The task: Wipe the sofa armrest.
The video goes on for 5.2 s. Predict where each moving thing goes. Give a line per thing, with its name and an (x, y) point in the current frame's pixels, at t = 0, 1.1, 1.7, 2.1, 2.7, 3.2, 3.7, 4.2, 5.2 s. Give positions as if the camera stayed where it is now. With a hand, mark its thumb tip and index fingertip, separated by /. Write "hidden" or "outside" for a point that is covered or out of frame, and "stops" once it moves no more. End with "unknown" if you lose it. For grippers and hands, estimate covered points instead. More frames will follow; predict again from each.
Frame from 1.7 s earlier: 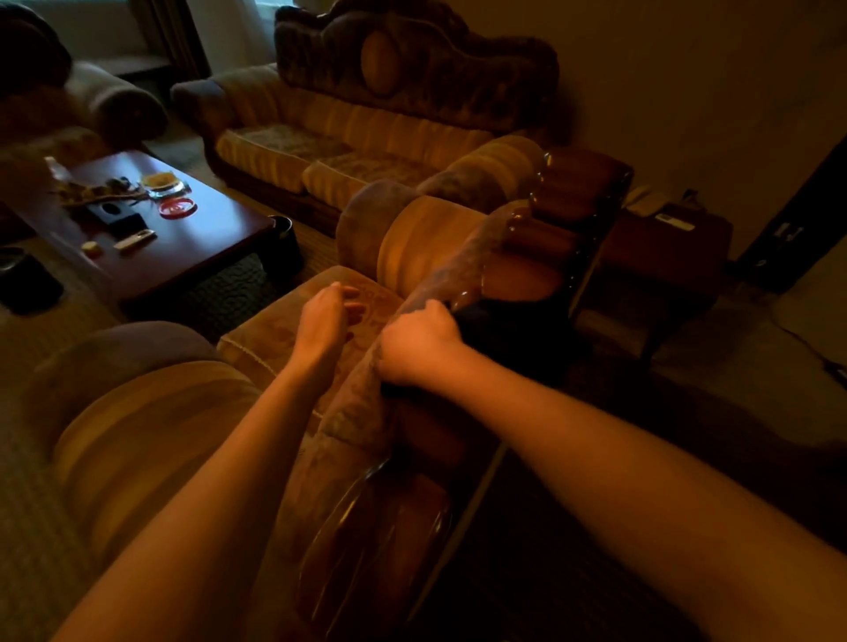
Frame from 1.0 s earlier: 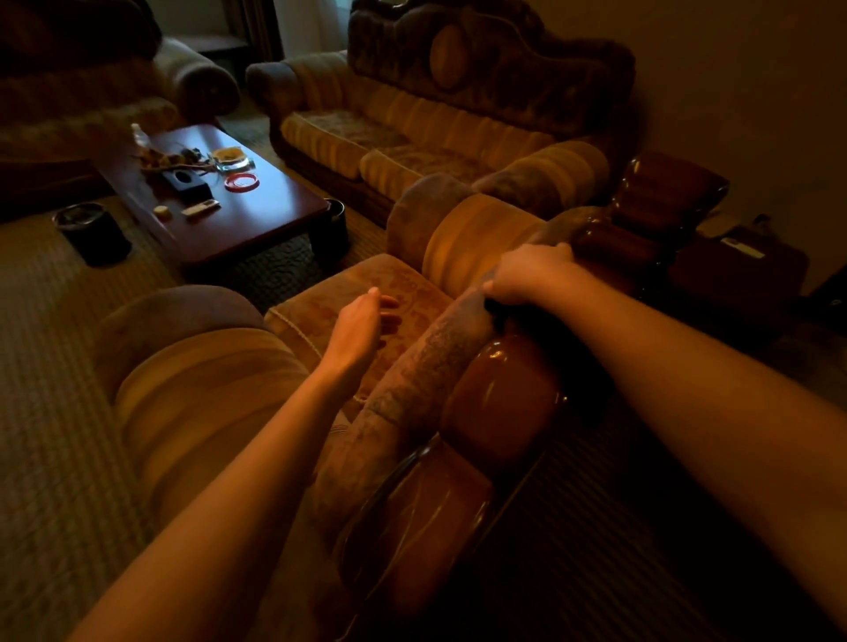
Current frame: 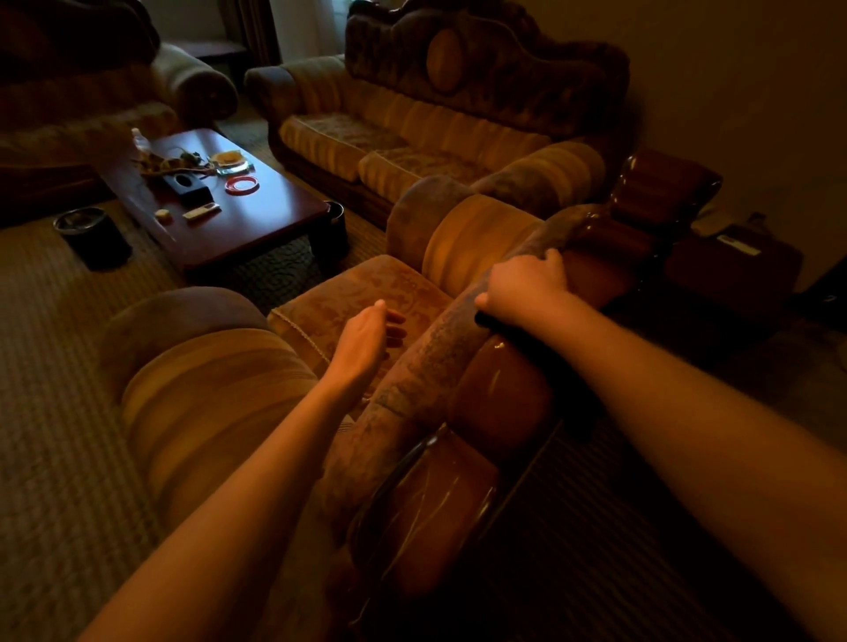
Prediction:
dark navy cloth: (536, 352) (529, 332) (545, 293) (611, 346) (588, 390) (617, 348) (643, 312) (658, 265) (684, 241)
left hand: (376, 298)/(406, 318) (380, 298)/(407, 323) (449, 290)/(472, 304) (572, 323)/(555, 280) (557, 329)/(556, 281) (543, 309)/(538, 271) (682, 232)/(677, 190) (694, 202)/(671, 187) (676, 194)/(672, 179)
right hand: (482, 295)/(504, 293) (503, 284)/(514, 288) (538, 277)/(538, 271) (640, 320)/(646, 307) (609, 375)/(606, 360) (634, 331)/(638, 319) (677, 269)/(680, 265) (704, 214)/(714, 205) (691, 216)/(701, 187)

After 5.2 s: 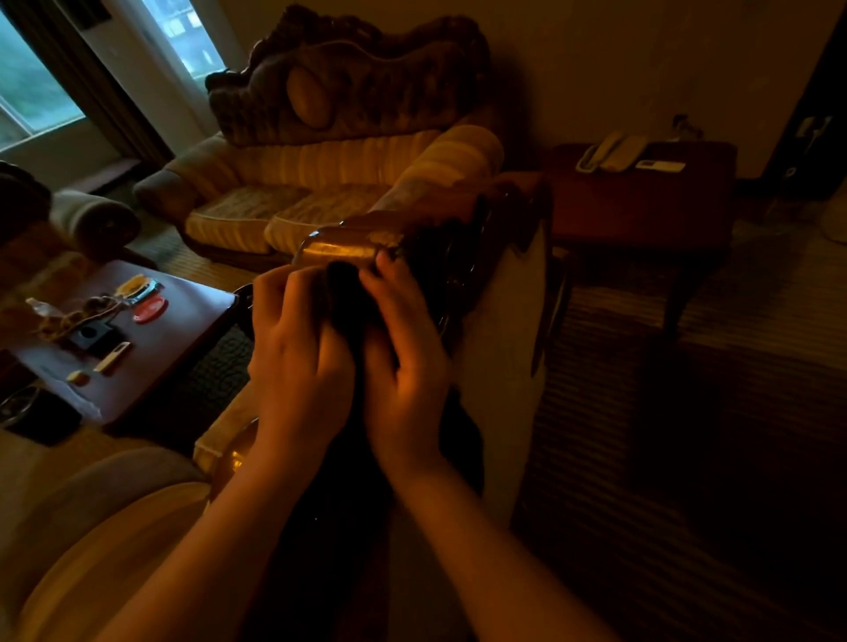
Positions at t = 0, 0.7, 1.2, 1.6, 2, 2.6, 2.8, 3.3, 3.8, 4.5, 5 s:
dark navy cloth: (371, 364) (377, 397) (367, 476) (180, 425) (269, 395) (283, 370) (329, 338) (244, 473) (184, 567) (225, 495) (248, 455)
left hand: (331, 303)/(335, 272) (310, 303)/(327, 297) (302, 315)/(332, 316) (62, 322)/(52, 279) (269, 315)/(285, 283) (284, 320)/(280, 288) (322, 265)/(334, 238) (269, 403)/(294, 370) (200, 491)/(223, 472) (318, 474)/(345, 429) (283, 444)/(322, 411)
right hand: (367, 324)/(364, 277) (362, 431)/(357, 382) (386, 370)/(382, 323) (127, 249)/(137, 238) (281, 237)/(317, 233) (296, 225)/(337, 237) (299, 220)/(338, 237) (210, 288)/(253, 289) (115, 460)/(164, 484) (342, 350)/(313, 358) (337, 370)/(296, 375)

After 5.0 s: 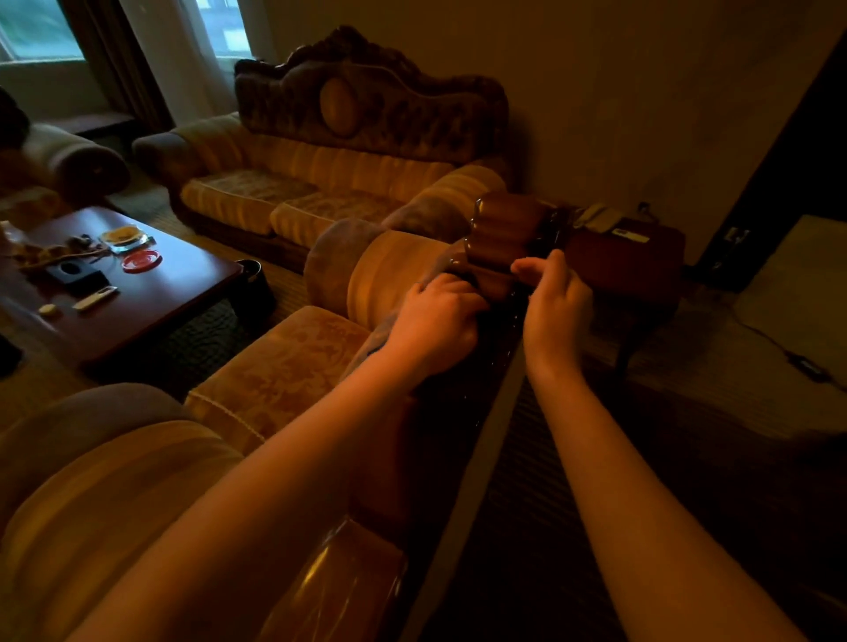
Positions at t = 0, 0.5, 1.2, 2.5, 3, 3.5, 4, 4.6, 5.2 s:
dark navy cloth: (430, 324) (379, 387) (413, 417) (359, 549) (385, 535) (347, 549) (338, 542) (463, 538) (446, 567)
left hand: (467, 315)/(489, 302) (380, 363)/(399, 371) (382, 330)/(417, 337) (230, 450)/(250, 474) (262, 460)/(274, 491) (306, 473)/(331, 478) (338, 492)/(363, 496) (349, 496)/(351, 473) (351, 496)/(351, 472)
right hand: (557, 254)/(514, 260) (468, 307)/(437, 313) (413, 380)/(429, 329) (281, 529)/(309, 524) (296, 519)/(316, 497) (334, 553)/(356, 535) (317, 547)/(346, 509) (454, 533)/(487, 522) (437, 556)/(471, 538)

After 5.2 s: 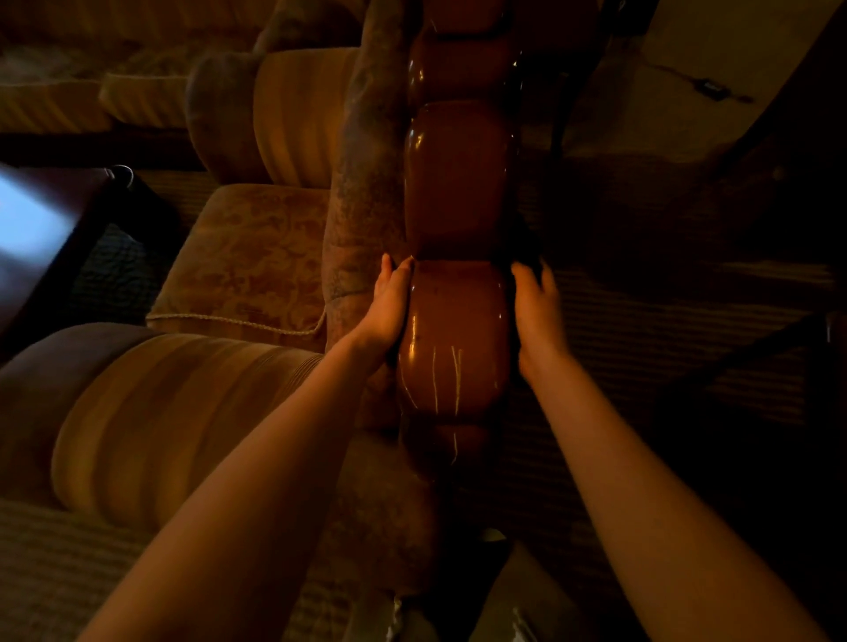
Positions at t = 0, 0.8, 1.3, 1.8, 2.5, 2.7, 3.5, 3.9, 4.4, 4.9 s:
dark navy cloth: (521, 271) (394, 343) (446, 387) (399, 403) (471, 384) (481, 402) (492, 424) (483, 443) (469, 440) (468, 449)
left hand: (408, 258)/(390, 253) (344, 271)/(384, 274) (307, 338)/(312, 350) (306, 353)/(310, 369) (384, 361)/(388, 318) (411, 360)/(424, 326) (477, 429)/(507, 390) (486, 426)/(515, 387) (486, 423)/(518, 387) (479, 428)/(517, 395)
right hand: (516, 258)/(532, 245) (365, 372)/(380, 340) (373, 412)/(382, 399) (376, 449)/(383, 433) (452, 386)/(476, 340) (496, 387)/(542, 381) (524, 406)/(526, 382) (497, 438)/(515, 416) (500, 431)/(521, 413) (519, 440)/(529, 422)

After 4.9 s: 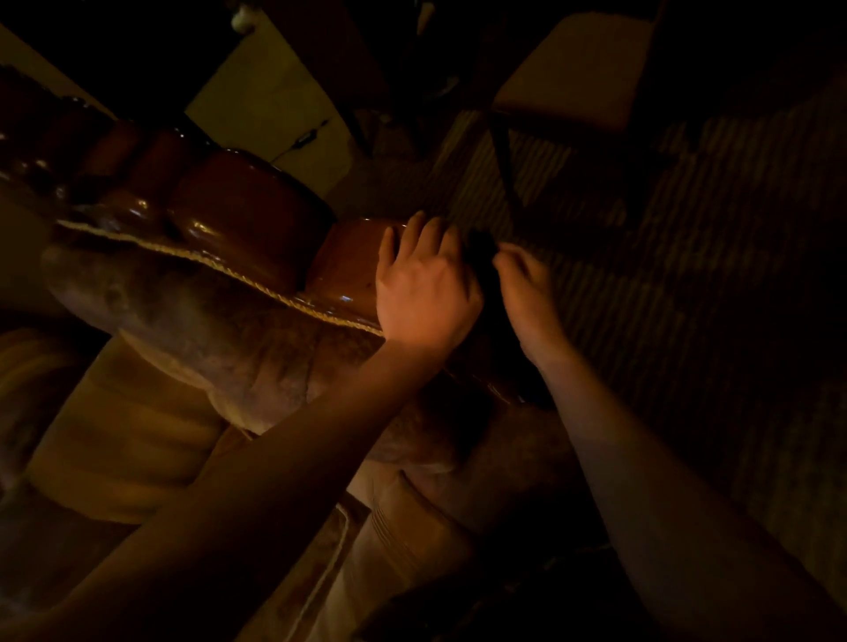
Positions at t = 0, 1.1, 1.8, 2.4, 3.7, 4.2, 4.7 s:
dark navy cloth: (496, 311) (507, 392) (533, 358) (544, 376) (529, 330) (530, 343) hidden
left hand: (467, 259)/(452, 233) (404, 349)/(408, 326) (449, 381)/(451, 366) (459, 385)/(458, 371) (536, 255)/(538, 234) (532, 260)/(539, 247) (457, 187)/(462, 183)
right hand: (495, 254)/(483, 247) (492, 379)/(512, 358) (496, 353)/(533, 331) (513, 388)/(538, 368) (532, 277)/(532, 260) (504, 346)/(523, 320) (441, 206)/(427, 203)

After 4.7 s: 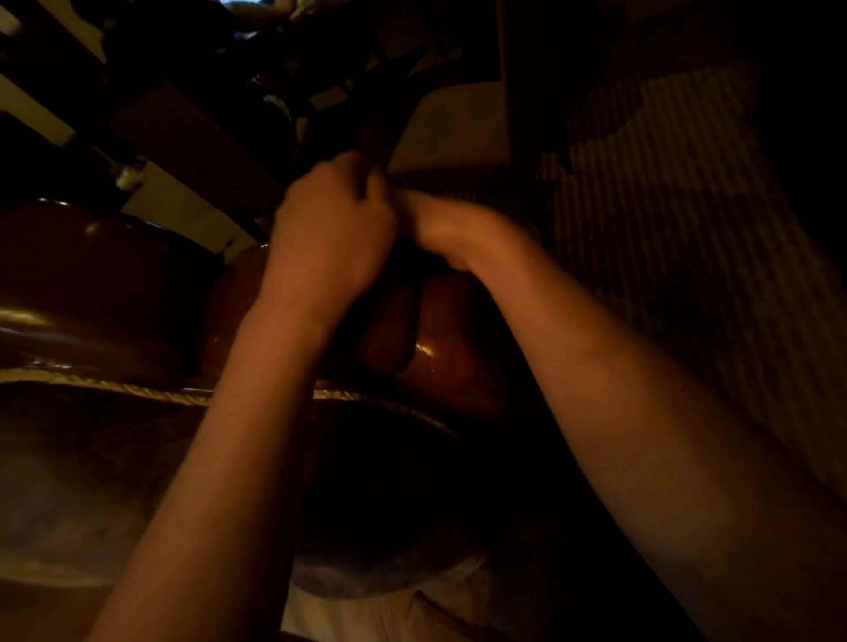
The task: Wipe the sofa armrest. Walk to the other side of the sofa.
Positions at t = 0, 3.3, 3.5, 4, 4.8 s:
left hand: (372, 162)/(378, 168) outside outside unknown
right hand: (361, 206)/(343, 214) outside unknown

